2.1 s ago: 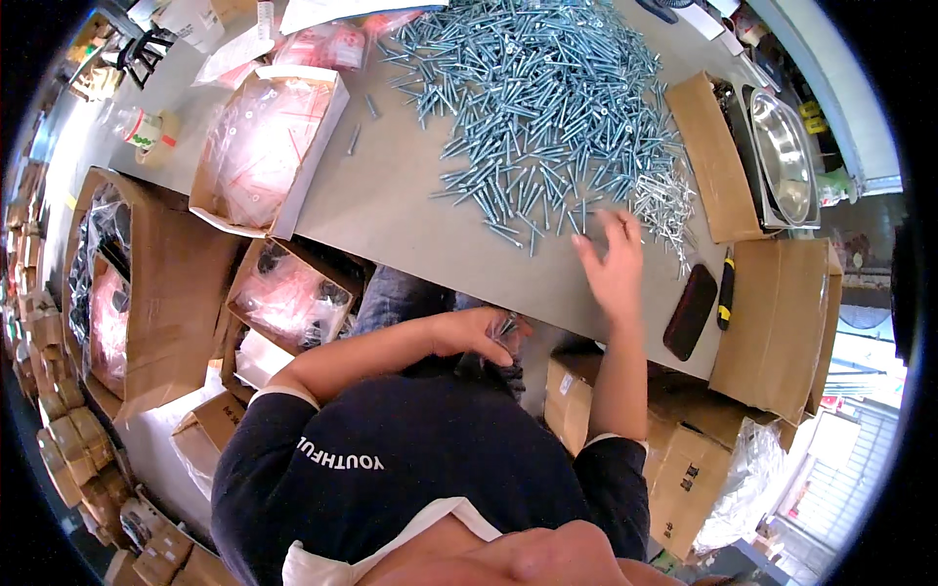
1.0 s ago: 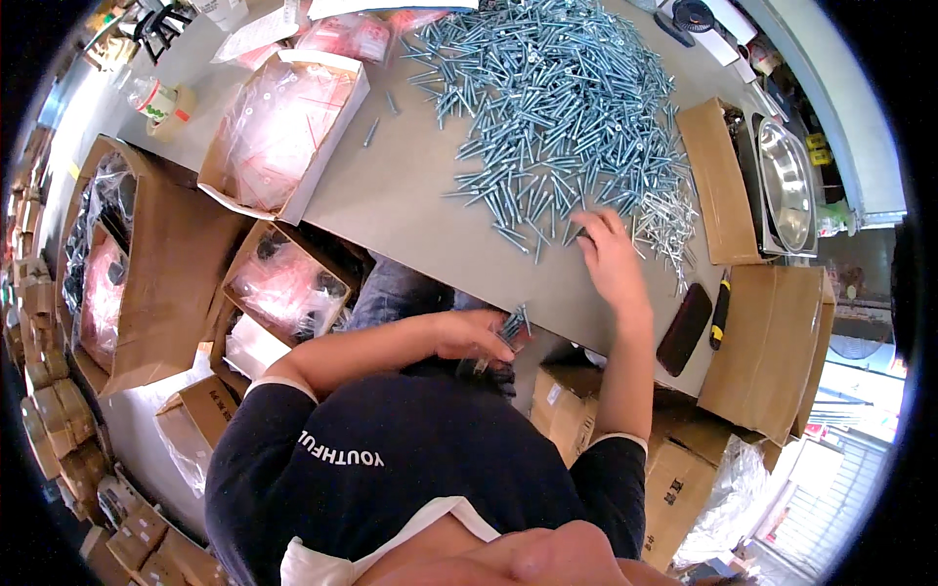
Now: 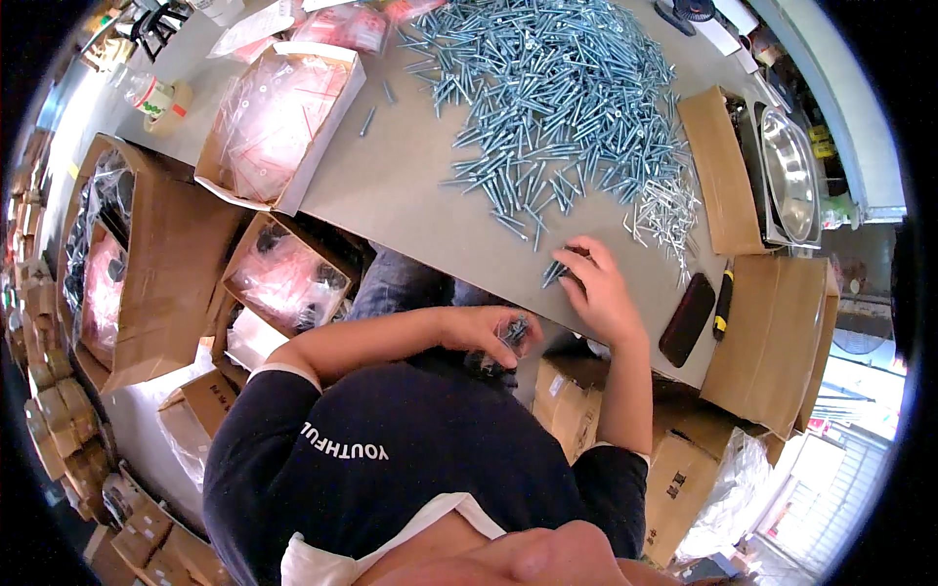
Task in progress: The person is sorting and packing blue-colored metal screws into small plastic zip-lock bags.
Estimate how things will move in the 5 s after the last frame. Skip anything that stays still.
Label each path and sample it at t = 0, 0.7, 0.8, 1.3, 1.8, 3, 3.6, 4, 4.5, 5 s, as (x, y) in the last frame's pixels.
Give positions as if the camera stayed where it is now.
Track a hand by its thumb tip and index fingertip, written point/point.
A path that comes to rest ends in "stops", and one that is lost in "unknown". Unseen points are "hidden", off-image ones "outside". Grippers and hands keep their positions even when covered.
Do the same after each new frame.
small clear zip-lock bag: (501, 347) (503, 340) (502, 341) (498, 340) (491, 339) (483, 325) (487, 338) stops
bunch of blue screws: (557, 271) (513, 324) (514, 324) hidden hidden hidden hidden hidden hidden hidden
bunch of blue screws: hidden (551, 234) (551, 229) (562, 263) (514, 262) hidden hidden hidden hidden hidden
bunch of blue screws: hidden hidden hidden hidden hidden hidden (555, 212) (552, 219) (502, 318) hidden
left hand: (512, 369)/(539, 344) (513, 368)/(529, 339) (509, 369)/(526, 337) (504, 368)/(529, 341) (492, 366)/(518, 327) (493, 352)/(508, 328) (505, 348)/(524, 331) (501, 353)/(519, 331) (500, 346)/(521, 329) (495, 360)/(517, 336)
right hand: (569, 281)/(562, 258) (543, 243)/(546, 229) (549, 232)/(555, 223) (569, 275)/(575, 269) (526, 267)/(532, 247) (563, 239)/(569, 226) (560, 242)/(564, 219) (559, 232)/(560, 212) (536, 294)/(535, 282) (580, 191)/(590, 186)

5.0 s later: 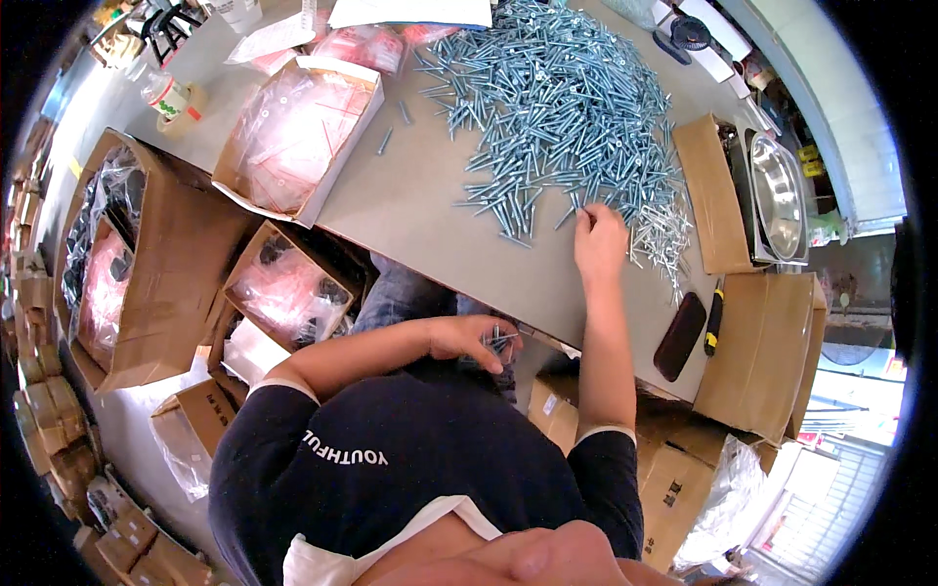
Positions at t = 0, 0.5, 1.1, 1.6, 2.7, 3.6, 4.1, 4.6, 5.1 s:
small clear zip-lock bag: (492, 346) (496, 350) (510, 348) (552, 262) (544, 266) (812, 340) hidden hidden hidden
small clear zip-lock bag: hidden hidden hidden hidden hidden hidden hidden (296, 109) (469, 161)
bunch of blue screws: (577, 211) (571, 269) hidden hidden hidden hidden hidden hidden hidden
left hand: (499, 374)/(519, 351) (511, 361)/(528, 348) (518, 374)/(547, 350) (562, 293)/(589, 242) (532, 252)/(537, 239) (402, 135)/(402, 115) (321, 155)/(324, 116) (291, 100)/(294, 99) (455, 190)/(457, 187)
right hand: (580, 214)/(590, 209) (577, 277)/(580, 263) (631, 268)/(634, 263) (642, 276)/(646, 263) (556, 269)/(568, 261) (816, 359)/(816, 358) (788, 345)/(793, 347) (627, 250)/(638, 241) (477, 211)/(485, 193)

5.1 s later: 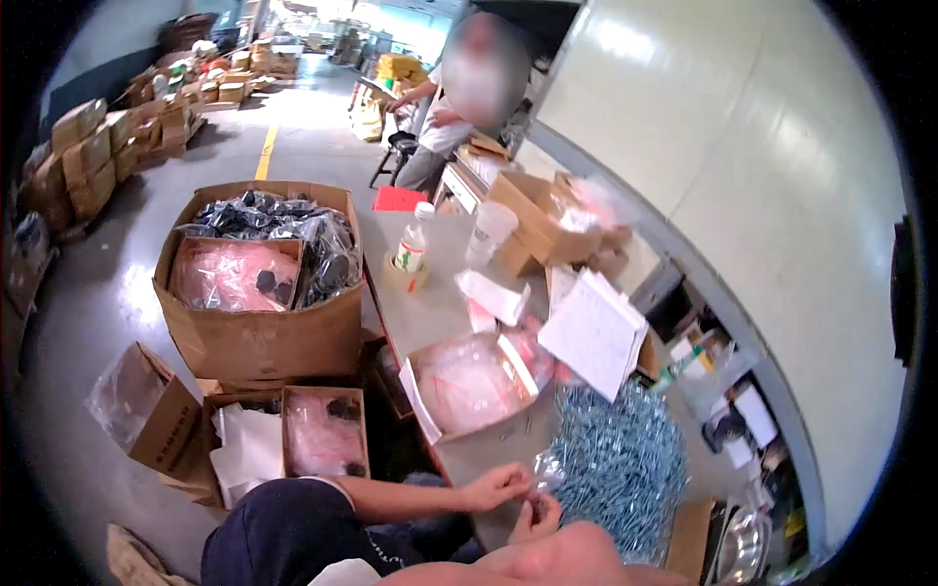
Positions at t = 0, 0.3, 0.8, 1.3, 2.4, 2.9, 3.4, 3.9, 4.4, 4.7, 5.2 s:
small clear zip-lock bag: (545, 473) (542, 478) (535, 486) (529, 494) (526, 502) (535, 507) (555, 481) (574, 453) (593, 424) (569, 393) (558, 405)
left hand: (527, 485)/(528, 484) (533, 502)/(532, 501) (536, 518)/(533, 517) (532, 506)/(528, 507) (530, 491)/(528, 491) (528, 505)/(524, 500) (488, 241)/(485, 212) (482, 218)/(479, 201) (554, 342)/(546, 348) (572, 397)/(556, 413) (560, 405)/(545, 417)
right hand: (526, 505)/(538, 497) (530, 508)/(539, 503) (529, 503)/(543, 496) (528, 514)/(545, 506) (526, 497)/(537, 489) (527, 507)/(533, 502) (507, 516)/(507, 511) (547, 479)/(550, 480) (581, 421)/(589, 420) (569, 410)/(575, 406) (558, 418)/(565, 415)

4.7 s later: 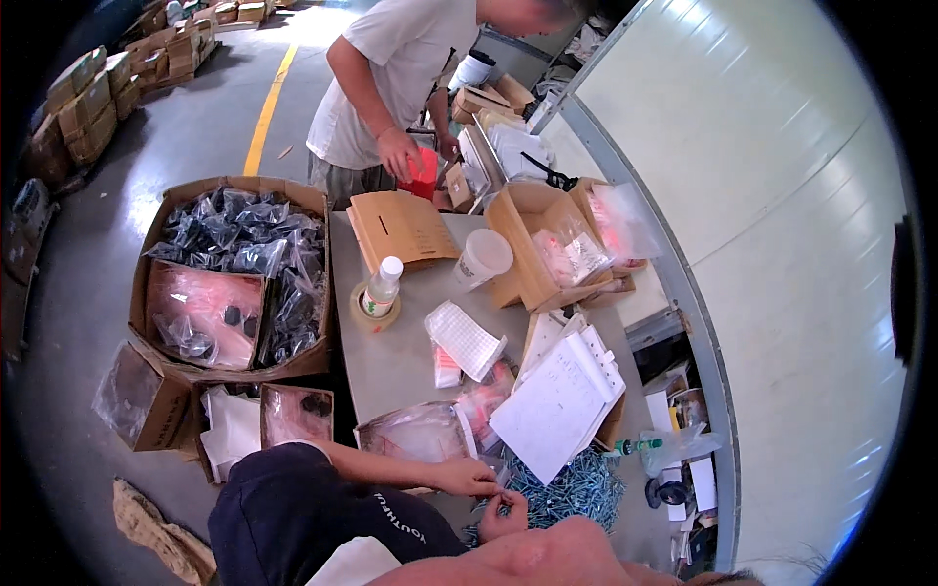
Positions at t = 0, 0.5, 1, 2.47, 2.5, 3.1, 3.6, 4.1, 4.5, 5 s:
small clear zip-lock bag: (501, 481) (489, 489) (485, 493) (490, 489) (490, 489) hidden hidden (393, 573) outside (360, 572)
left hand: (499, 492)/(486, 491) (487, 494)/(475, 494) (477, 500)/(471, 493) (453, 518)/(489, 506) (453, 518)/(490, 505) (461, 529)/(494, 515) (418, 556)/(453, 544) (382, 577)/(413, 570) outside/(387, 585) (349, 585)/(374, 570)
right hand: (497, 496)/(503, 495) (485, 499)/(491, 499) (482, 505)/(485, 500) (451, 506)/(474, 486) (451, 506)/(475, 486) (459, 521)/(482, 506) (418, 547)/(433, 531) (381, 570)/(396, 561) (358, 584)/(370, 578) outside/(401, 584)

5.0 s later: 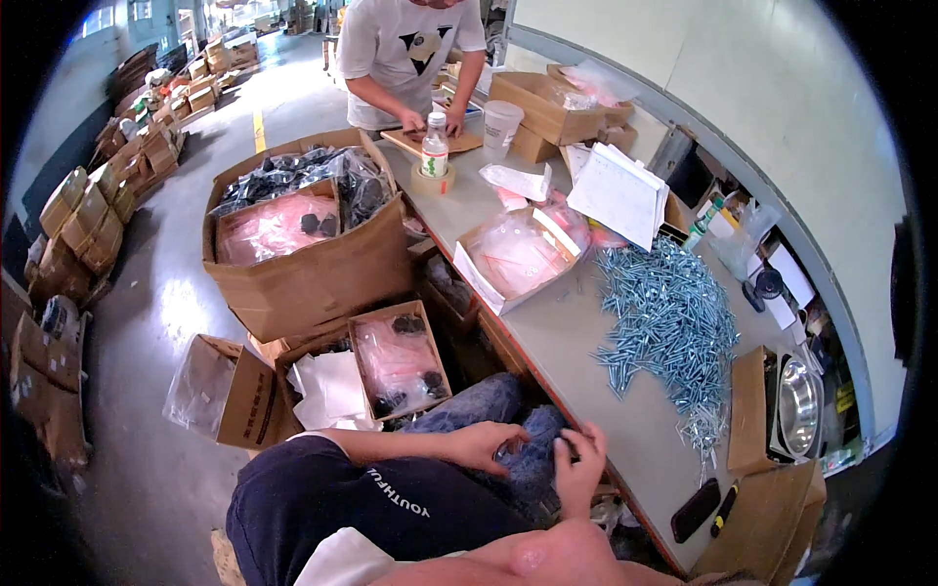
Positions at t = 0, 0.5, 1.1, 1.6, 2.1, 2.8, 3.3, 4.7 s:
small clear zip-lock bag: (511, 448) (545, 455) (537, 458) (474, 257) (509, 171) (534, 424) (520, 429) (547, 446)
left hand: (504, 474)/(528, 438) (536, 480)/(554, 455) (527, 481)/(555, 462) (485, 275)/(510, 242) (528, 160)/(518, 144) (524, 443)/(553, 426) (514, 449)/(536, 430) (551, 461)/(566, 457)
right hand: (558, 444)/(565, 436) (619, 424)/(626, 417) (623, 441)/(632, 434) (633, 436)/(641, 432) unknown

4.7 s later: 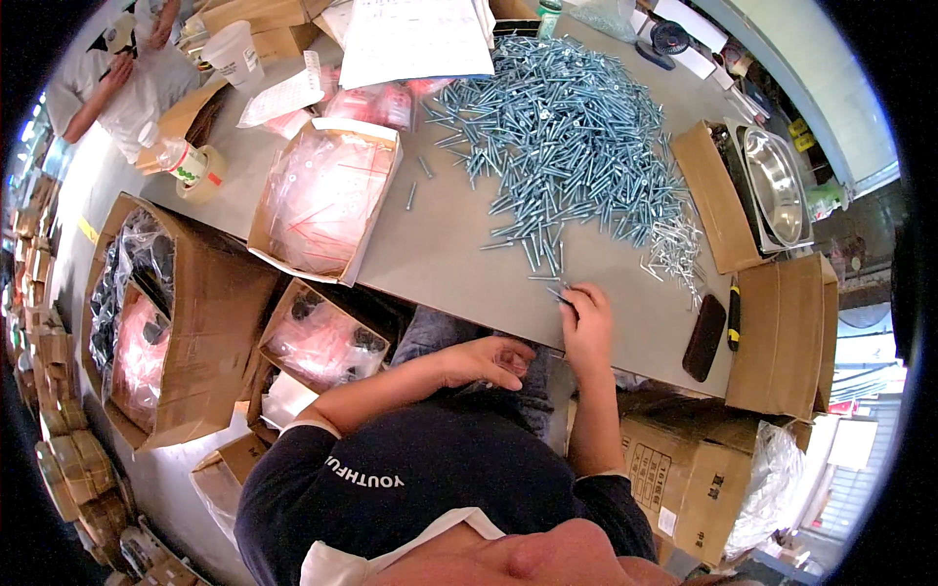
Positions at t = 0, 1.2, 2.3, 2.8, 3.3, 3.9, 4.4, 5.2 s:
bunch of blue screws: hidden hidden hidden hidden (539, 279) (542, 277) (533, 302) (506, 356)
left hand: (517, 386)/(532, 357) (514, 386)/(533, 362) (528, 381)/(546, 364) (528, 395)/(550, 370) (521, 388)/(541, 363) (518, 378)/(538, 360) (513, 363)/(534, 355) (513, 384)/(534, 359)
right hand: (563, 307)/(566, 290) (560, 300)/(570, 282) (586, 325)/(585, 307) (619, 312)/(618, 295) (555, 314)/(554, 297) (541, 312)/(539, 294) (549, 303)/(547, 289) (525, 356)/(513, 346)

